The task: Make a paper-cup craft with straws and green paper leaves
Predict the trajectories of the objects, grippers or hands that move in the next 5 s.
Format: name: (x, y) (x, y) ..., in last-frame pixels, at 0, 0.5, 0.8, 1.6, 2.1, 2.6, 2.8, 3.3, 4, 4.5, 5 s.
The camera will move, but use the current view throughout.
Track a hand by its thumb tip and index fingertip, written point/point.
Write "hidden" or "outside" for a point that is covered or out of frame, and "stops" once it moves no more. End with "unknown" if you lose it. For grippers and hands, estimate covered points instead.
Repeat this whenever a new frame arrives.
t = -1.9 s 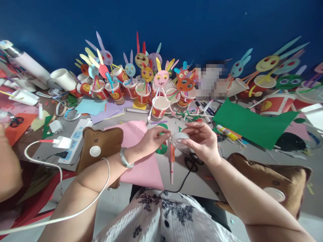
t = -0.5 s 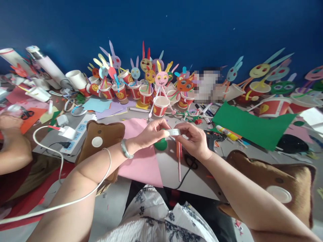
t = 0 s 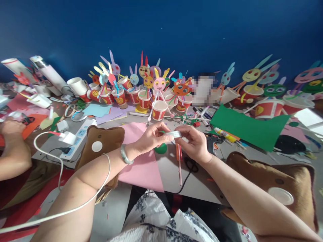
left hand: (175, 137)/(167, 134) (172, 137)/(172, 130) (174, 135)/(172, 130) (175, 143)/(180, 136) (175, 141)/(180, 134) (175, 141)/(179, 135) (173, 136)/(174, 131) (169, 141)/(169, 136) (167, 140)/(165, 137) (172, 141)/(167, 138) (169, 141)/(166, 138)
right hand: (174, 136)/(176, 133) (174, 135)/(179, 132) (176, 137)/(176, 131) (175, 140)/(175, 141) (174, 139)/(174, 139) (176, 140)/(174, 140) (177, 138)/(175, 137) (173, 139)/(174, 132) (172, 141)/(183, 133) stops

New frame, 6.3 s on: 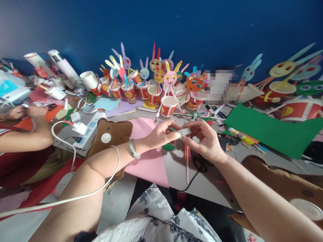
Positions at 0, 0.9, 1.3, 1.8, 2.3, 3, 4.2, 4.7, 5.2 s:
white tape roll: (183, 132) (185, 135) (181, 137) (183, 139) (181, 139) (182, 140) (183, 139) stops
left hand: (183, 134)/(179, 130) (186, 139)/(184, 133) (181, 141)/(178, 135) (181, 141)/(177, 138) (182, 142)/(176, 137) (179, 143)/(176, 137) (180, 140)/(178, 137) (186, 137)/(179, 135) (181, 137)/(177, 135)
right hand: (181, 138)/(186, 128) (187, 136)/(186, 135) (182, 141)/(182, 134) (182, 142)/(186, 138) stops

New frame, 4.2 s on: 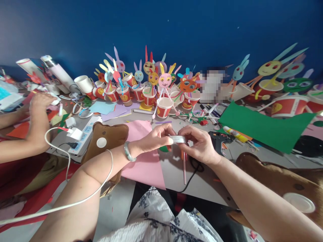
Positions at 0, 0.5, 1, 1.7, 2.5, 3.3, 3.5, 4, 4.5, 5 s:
white tape roll: (178, 140) (179, 136) (177, 137) (176, 134) stops
left hand: (175, 142)/(173, 138) (180, 138)/(174, 136) (176, 138)/(172, 136) (173, 133)/(170, 131) (173, 133)/(168, 132) (174, 138)/(168, 136) (174, 137)/(168, 135) stops
right hand: (179, 142)/(180, 139) (180, 138)/(181, 137) (179, 140)/(180, 138) (176, 139)/(178, 133) (178, 137)/(180, 131) stops

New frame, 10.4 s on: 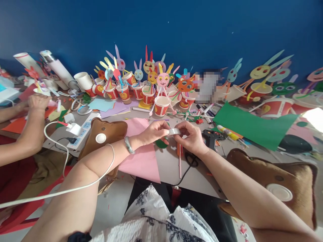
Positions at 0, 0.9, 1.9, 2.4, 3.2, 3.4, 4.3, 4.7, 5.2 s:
right hand: (175, 135)/(177, 131) (174, 135)/(177, 131) (177, 137)/(176, 134) (177, 136)/(176, 134) (178, 137)/(177, 133) (177, 137)/(176, 134) (177, 137)/(178, 134) (181, 132)/(183, 129) (179, 133)/(181, 131)

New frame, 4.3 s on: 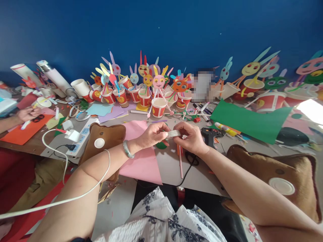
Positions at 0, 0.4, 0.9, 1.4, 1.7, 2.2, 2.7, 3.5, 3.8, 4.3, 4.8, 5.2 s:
right hand: (176, 136)/(176, 133) (179, 131)/(181, 129) (177, 132)/(179, 131) (178, 132)/(179, 132) (178, 131)/(180, 131) (177, 135)/(177, 133) (174, 139)/(175, 135) (175, 137)/(176, 133) (174, 139)/(175, 134) stops

